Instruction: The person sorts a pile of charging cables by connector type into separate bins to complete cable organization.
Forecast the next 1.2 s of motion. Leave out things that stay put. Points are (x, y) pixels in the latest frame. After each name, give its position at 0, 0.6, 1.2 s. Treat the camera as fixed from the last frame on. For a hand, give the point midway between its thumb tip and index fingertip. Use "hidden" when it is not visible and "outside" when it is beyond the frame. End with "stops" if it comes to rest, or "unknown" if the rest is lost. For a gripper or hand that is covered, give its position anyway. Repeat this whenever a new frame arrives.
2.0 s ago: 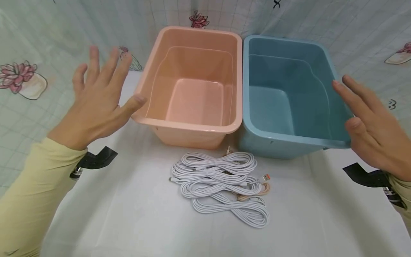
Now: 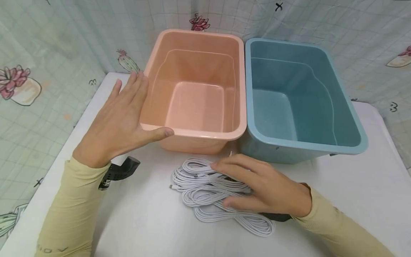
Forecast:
right hand: (216, 188) (208, 182) (209, 183)

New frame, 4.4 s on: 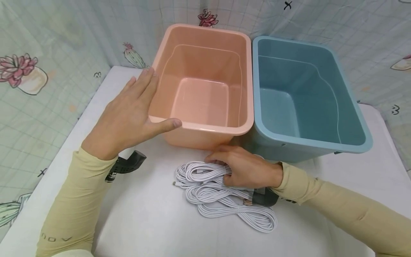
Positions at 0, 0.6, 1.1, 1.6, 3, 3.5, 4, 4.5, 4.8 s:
small coiled white cable: (223, 170) (226, 169) (229, 174) (235, 177) (248, 167) (251, 141) (250, 110) (244, 79) (233, 69)
right hand: (215, 170) (217, 172) (220, 176) (227, 179) (239, 165) (247, 139) (247, 108) (236, 77) (225, 67)

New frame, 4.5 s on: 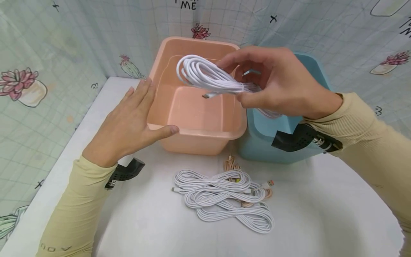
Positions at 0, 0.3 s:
small coiled white cable: (235, 86) (225, 78)
right hand: (228, 84) (217, 76)

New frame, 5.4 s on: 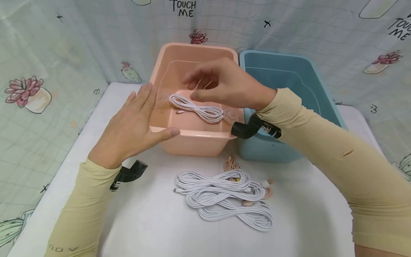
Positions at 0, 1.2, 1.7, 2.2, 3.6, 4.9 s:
right hand: (186, 91) (208, 154) (208, 177) (205, 181) stops

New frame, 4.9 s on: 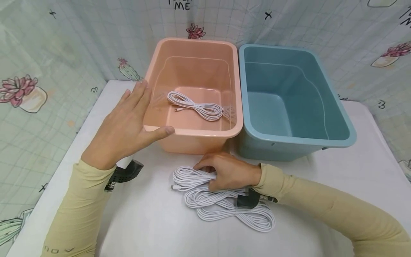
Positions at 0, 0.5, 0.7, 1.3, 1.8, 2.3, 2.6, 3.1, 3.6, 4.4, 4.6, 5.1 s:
thick coiled white cable: (211, 178) (210, 179) (210, 178) (210, 177) (214, 179) (219, 181) (222, 181) (225, 181) (228, 177) (234, 139) (237, 128) (236, 107)
right hand: (201, 179) (202, 178) (203, 177) (204, 176) (208, 177) (216, 179) (219, 178) (225, 176) (231, 167) (239, 132) (241, 120) (239, 101)

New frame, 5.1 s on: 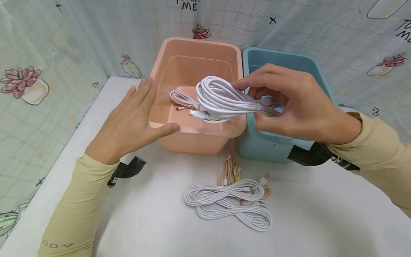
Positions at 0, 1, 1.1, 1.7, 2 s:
thick coiled white cable: (253, 106) (231, 75) (228, 73) (218, 66) (208, 59)
right hand: (248, 101) (223, 72) (220, 69) (210, 59) (202, 54)

